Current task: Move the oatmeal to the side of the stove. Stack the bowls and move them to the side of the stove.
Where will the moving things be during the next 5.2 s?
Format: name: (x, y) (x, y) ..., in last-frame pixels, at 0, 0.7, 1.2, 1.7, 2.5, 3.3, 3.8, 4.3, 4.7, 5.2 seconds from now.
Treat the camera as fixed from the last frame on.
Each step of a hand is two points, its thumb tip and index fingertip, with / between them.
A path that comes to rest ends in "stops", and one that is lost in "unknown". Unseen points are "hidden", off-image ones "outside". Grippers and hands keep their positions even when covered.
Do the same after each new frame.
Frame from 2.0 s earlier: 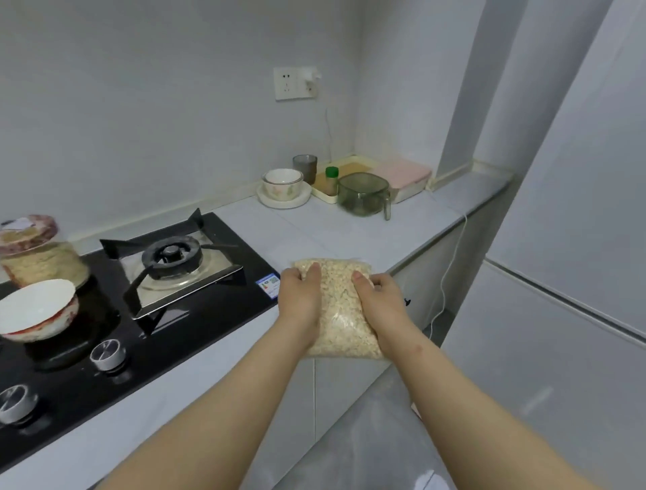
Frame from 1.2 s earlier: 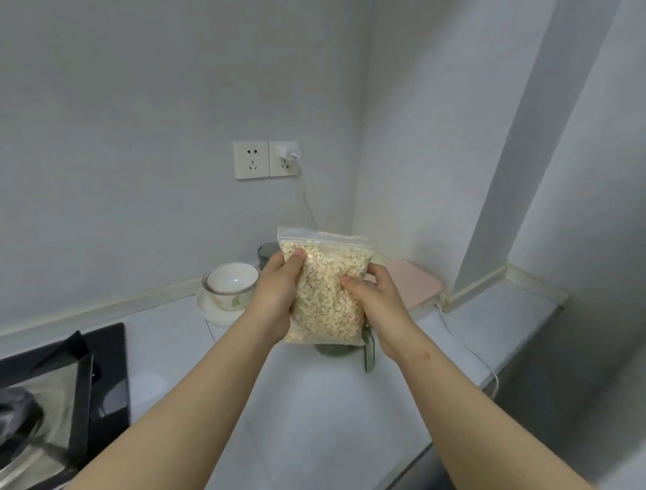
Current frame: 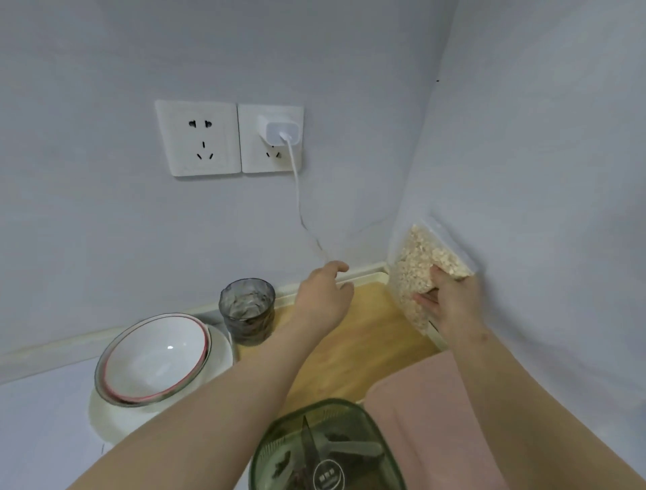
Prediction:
clear zip bag of oatmeal: (422, 271) (398, 276) (400, 277) (404, 271) (404, 271) (404, 271) hidden hidden hidden hidden
left hand: (347, 279)/(345, 262) (339, 277)/(336, 265) (343, 274)/(340, 264) (282, 307)/(283, 299) outside unknown
right hand: (430, 266)/(435, 256) (413, 271)/(416, 267) (415, 280)/(417, 278) (345, 299)/(351, 297) outside unknown

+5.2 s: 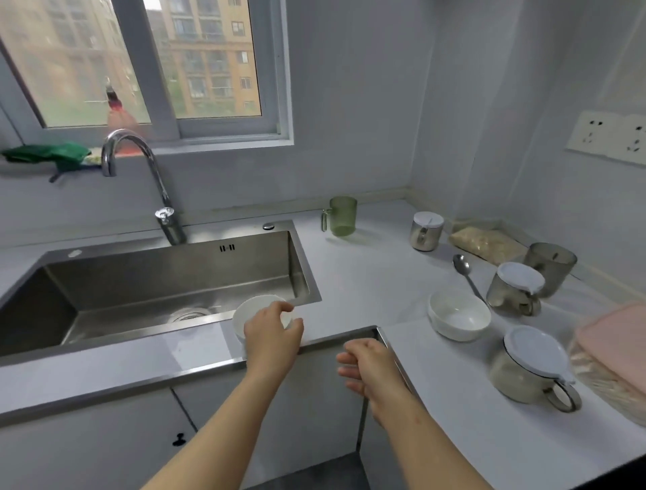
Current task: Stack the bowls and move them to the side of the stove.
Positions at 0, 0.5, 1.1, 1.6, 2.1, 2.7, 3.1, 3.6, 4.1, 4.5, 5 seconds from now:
plain white bowl: (256, 314) (276, 312) (350, 271) (369, 262) (362, 259) stops
white bowl with a small stain: (459, 315) (459, 315) (459, 315) (459, 315) (459, 315) (453, 310) (423, 239) (370, 246) (369, 250) (369, 253) (368, 257)
left hand: (293, 314)/(291, 303) (290, 328)/(283, 285) (362, 295)/(359, 260) (381, 286)/(371, 257) (398, 278)/(390, 248) (426, 292)/(432, 296) (397, 234)/(399, 235) (348, 238)/(352, 239) (347, 247)/(350, 248) (346, 249)/(348, 249) (345, 252)/(347, 252)
right hand: (348, 346)/(344, 346) (317, 282)/(313, 283) (389, 278)/(385, 276) (409, 267)/(406, 265) (426, 263)/(422, 261) (485, 278)/(480, 272) (445, 241)/(450, 240) (387, 249)/(385, 247) (386, 252)/(385, 247) (384, 257)/(380, 257) (384, 262)/(379, 262)

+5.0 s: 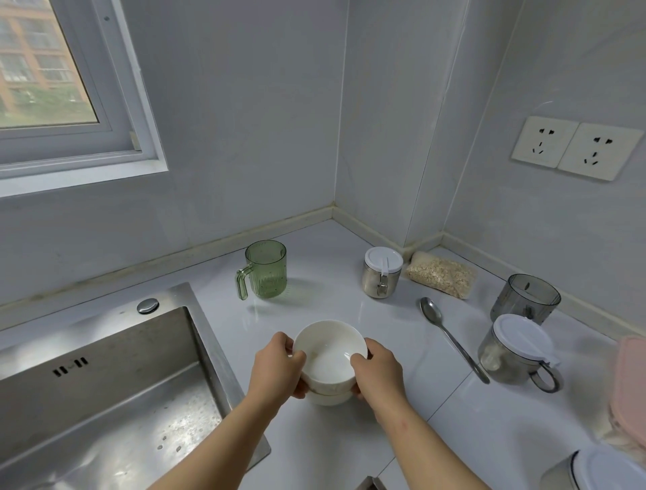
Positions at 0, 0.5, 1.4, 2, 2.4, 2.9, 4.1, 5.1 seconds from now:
plain white bowl: (329, 399) (329, 399) (316, 408) (318, 410) (323, 414) outside hidden hidden
white bowl with a small stain: (330, 355) (330, 355) (330, 362) (331, 365) (341, 368) (477, 400) hidden hidden
left hand: (293, 355)/(297, 353) (298, 353)/(301, 349) (306, 338)/(312, 337) (308, 336)/(315, 356) (321, 342)/(325, 360) (465, 370)/(495, 393) unknown
right hand: (356, 357)/(347, 356) (355, 356)/(349, 342) (355, 354)/(352, 340) (361, 342)/(357, 350) (363, 354)/(345, 360) (527, 400)/(501, 390) unknown

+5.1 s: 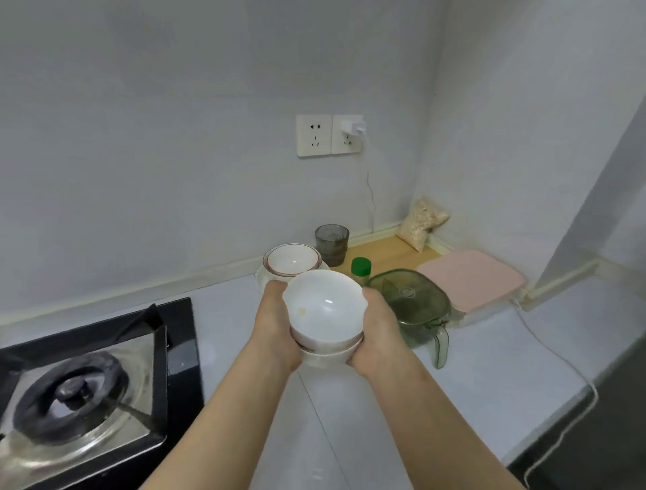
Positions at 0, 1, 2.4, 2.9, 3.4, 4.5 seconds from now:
plain white bowl: (326, 358) (303, 243) (299, 265) (300, 258) (299, 261) (306, 263)
white bowl with a small stain: (325, 309) (297, 215) (294, 242) (295, 237) (294, 240) (303, 246)
left hand: (304, 285)/(320, 291) (265, 209)/(271, 219) (268, 236)/(280, 244) (277, 232)/(291, 231) (268, 237)/(276, 243) (25, 349)/(33, 341)
right hand: (351, 289)/(339, 292) (314, 207)/(305, 212) (313, 239)/(305, 242) (312, 237)/(311, 235) (312, 233)/(304, 235) (142, 308)/(133, 311)

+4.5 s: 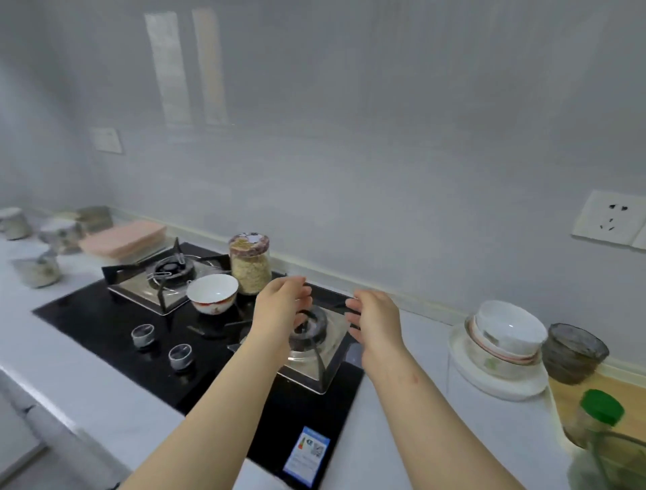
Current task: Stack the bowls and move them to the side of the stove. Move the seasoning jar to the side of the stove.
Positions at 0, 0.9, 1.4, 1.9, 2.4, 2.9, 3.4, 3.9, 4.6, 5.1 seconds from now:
white-lidded seasoning jar with pale contents: (13, 223) (13, 223) (13, 223) (13, 223) (13, 223) (13, 223) (8, 227) (14, 240) (23, 241) (26, 243)
left hand: (301, 281)/(305, 280) outside outside outside outside outside outside outside outside outside/(0, 241)
right hand: (356, 295)/(351, 294) outside outside outside outside (10, 227)/(3, 225) (11, 231)/(5, 228) (11, 220)/(5, 217) (59, 227)/(51, 223) (54, 225)/(50, 229)

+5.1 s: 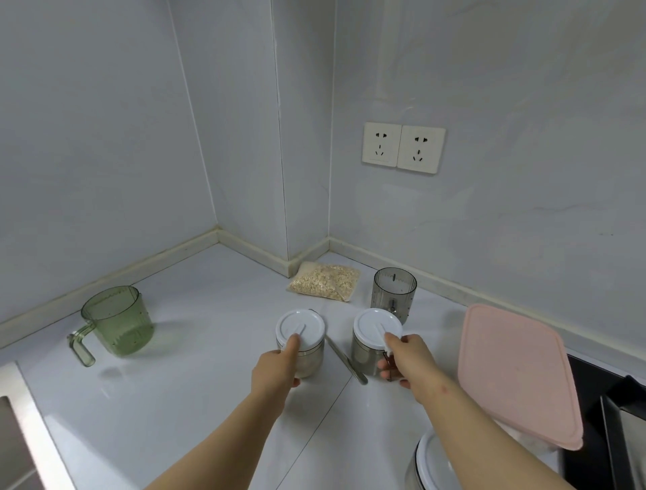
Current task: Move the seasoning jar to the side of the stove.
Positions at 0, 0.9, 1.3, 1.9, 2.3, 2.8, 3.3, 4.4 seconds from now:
white-lidded seasoning jar with pale contents: (302, 341) (301, 339) (303, 336) (302, 337) (301, 341) (284, 317) (280, 416) hidden
white-lidded smoky seasoning jar: (376, 341) (365, 337) (355, 330) (353, 329) (353, 328) (359, 318) (399, 475) hidden
left hand: (293, 333)/(296, 359) (285, 352)/(300, 360) (296, 357)/(311, 367) (299, 351)/(311, 369) (293, 349)/(303, 369) (263, 329)/(275, 360) (218, 457)/outside unknown
right hand: (388, 335)/(386, 346) (378, 338)/(375, 345) (365, 358)/(365, 358) (352, 349)/(345, 364) (358, 336)/(351, 355) (368, 333)/(362, 359) outside unknown

